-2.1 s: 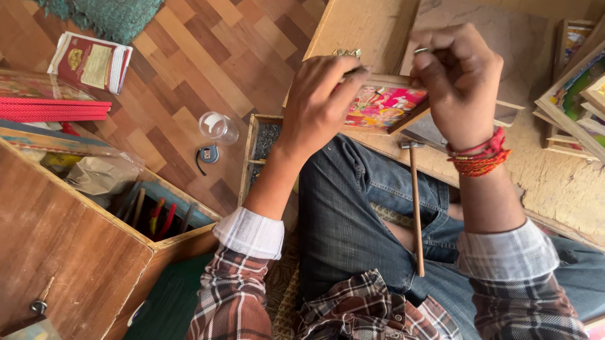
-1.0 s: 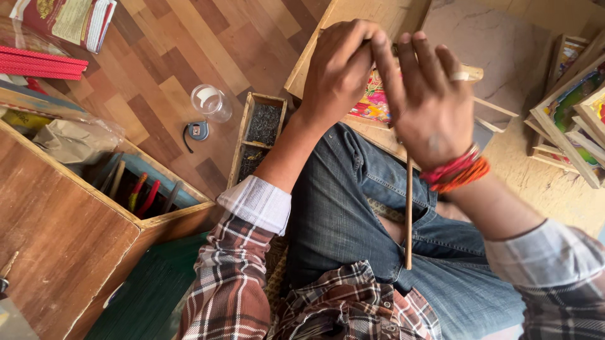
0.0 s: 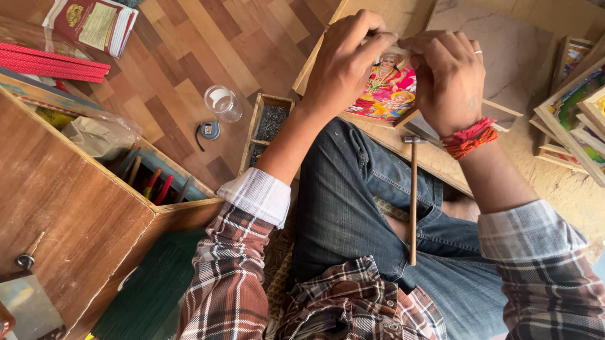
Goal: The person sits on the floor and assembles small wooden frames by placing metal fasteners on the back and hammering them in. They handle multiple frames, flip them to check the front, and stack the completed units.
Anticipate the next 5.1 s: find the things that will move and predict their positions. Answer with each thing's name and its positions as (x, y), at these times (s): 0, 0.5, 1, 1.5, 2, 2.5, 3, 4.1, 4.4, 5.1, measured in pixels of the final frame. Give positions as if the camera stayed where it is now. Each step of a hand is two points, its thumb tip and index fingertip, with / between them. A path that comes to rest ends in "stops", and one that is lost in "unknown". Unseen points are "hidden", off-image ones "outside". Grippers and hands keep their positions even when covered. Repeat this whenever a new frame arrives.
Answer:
wooden frame with pink deity picture: (389, 83) (437, 56) (445, 89) (449, 93) (448, 107) (446, 103) (442, 107) (477, 100) (551, 134) (441, 203)
small hammer with wooden handle: (414, 195) (414, 195) (414, 195) (414, 195) (474, 161) (472, 157) (486, 176) (419, 203) stops
left hand: (372, 52)/(392, 33) (276, 127)/(275, 119) (277, 129)/(275, 125) (408, 109)/(409, 107) (432, 124)/(432, 119) (430, 123)/(431, 117) (419, 118)/(436, 103) (436, 113)/(418, 81) (508, 129)/(501, 82) (461, 149)/(467, 134)
right hand: (425, 62)/(411, 50) (512, 53)/(512, 42) (446, 133)/(451, 116) (407, 208)/(425, 185) (470, 211)/(477, 189) (463, 213)/(475, 195) (470, 213)/(480, 191) (472, 172)/(510, 160) (583, 155)/outside (472, 167)/(488, 163)

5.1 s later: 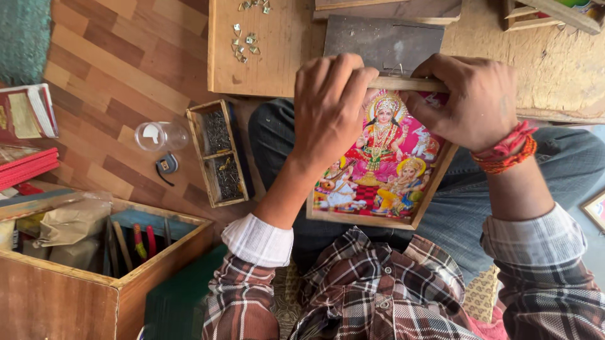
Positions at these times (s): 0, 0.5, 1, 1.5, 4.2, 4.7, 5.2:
wooden frame with pink deity picture: (380, 156) (403, 9) (374, 21) (375, 40) hidden hidden hidden
small hammer with wooden handle: (387, 145) (387, 145) (387, 145) (387, 145) (395, 67) (429, 60) (394, 73)
left hand: (377, 87)/(372, 70) (210, 91)/(206, 90) (223, 131)/(222, 127) (219, 131)/(217, 130) unknown
right hand: (406, 96)/(423, 82) (464, 14)/(473, 2) (393, 57)/(389, 47) (384, 164)/(395, 133) (426, 120)/(416, 91) (437, 112)/(436, 87) (420, 126)/(409, 100)

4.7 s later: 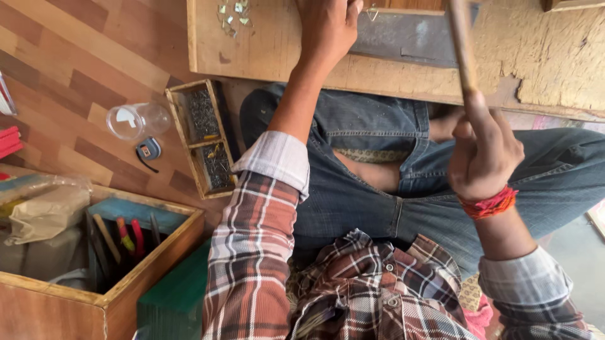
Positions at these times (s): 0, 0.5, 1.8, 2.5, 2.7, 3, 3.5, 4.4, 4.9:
small hammer with wooden handle: (461, 47) (416, 58) (380, 144) stops
right hand: (462, 110)/(466, 82) (438, 123)/(430, 93) (464, 48)/(493, 8) outside outside outside outside outside outside

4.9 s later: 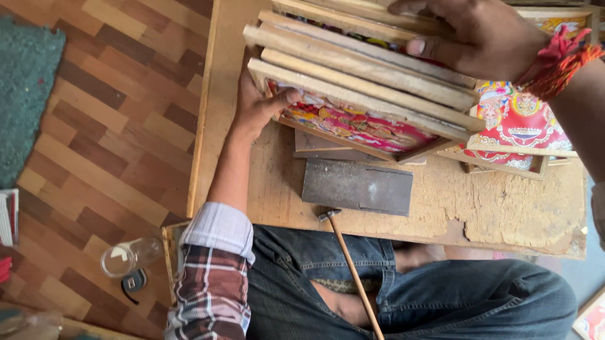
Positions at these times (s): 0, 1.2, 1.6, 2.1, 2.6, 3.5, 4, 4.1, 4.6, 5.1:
wooden frame with pink deity picture: (354, 115) (359, 118) (358, 110) (350, 119) (481, 250) outside outside outside outside hidden
stack of wooden frames with pink picture in front: (364, 76) (367, 82) (374, 74) (363, 81) (480, 254) outside outside outside outside hidden
left hand: (295, 95)/(273, 40) (308, 95)/(269, 18) (297, 80)/(289, 18) (272, 118)/(276, 57) (456, 152)/(440, 122) (412, 125)/(404, 105) (359, 142)/(363, 127) (357, 149)/(364, 135) (350, 149)/(375, 156) (442, 103)/(420, 76)
right hand: (411, 48)/(407, 13) (443, 38)/(440, 35) (482, 110)/(477, 43) (414, 161)/(451, 82) outside/(575, 283) outside outside outside outside outside

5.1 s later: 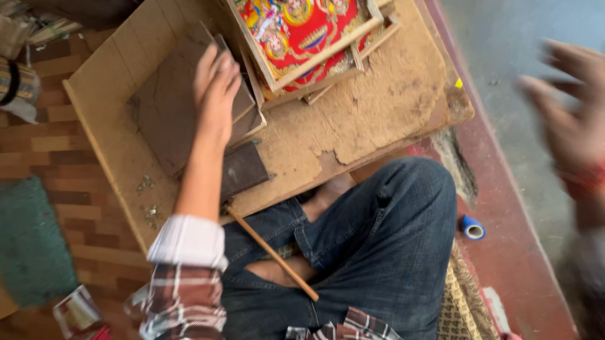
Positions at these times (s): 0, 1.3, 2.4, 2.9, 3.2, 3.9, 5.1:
stack of wooden frames with red pictures: (307, 38) outside (311, 18) outside (333, 7) (333, 8) (341, 22)
left hand: (226, 65)/(212, 46) (275, 23)/outside (283, 68)/(260, 35) outside (286, 25)/outside (289, 25)/(278, 14) (304, 82)/(300, 77)
right hand: (521, 90)/(542, 57) outside (374, 49)/outside outside outside outside (396, 19)/outside

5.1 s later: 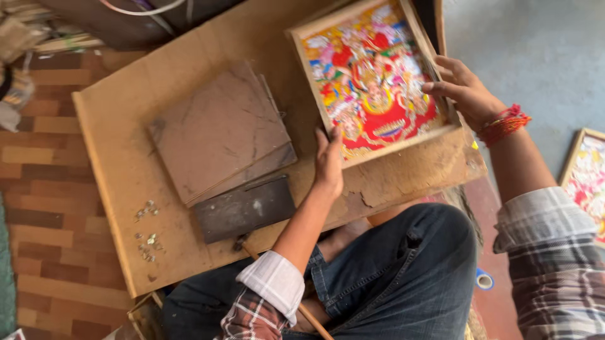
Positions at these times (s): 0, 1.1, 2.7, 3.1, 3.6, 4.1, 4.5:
stack of wooden frames with red pictures: (372, 83) (407, 120) outside outside outside hidden hidden
single wooden frame with red and white picture: (586, 179) (586, 179) (586, 179) (586, 179) (586, 179) (586, 179) (565, 209)
left hand: (336, 128)/(324, 123) (282, 85)/(319, 52) (462, 140)/(446, 131) (342, 167)/(339, 157) (301, 199)/(304, 185) (174, 272)/(170, 264) (253, 245)/(251, 234)
right hand: (426, 89)/(433, 62) (436, 189)/(467, 137) outside outside outside (548, 253)/(574, 225) (543, 241)/(551, 230)

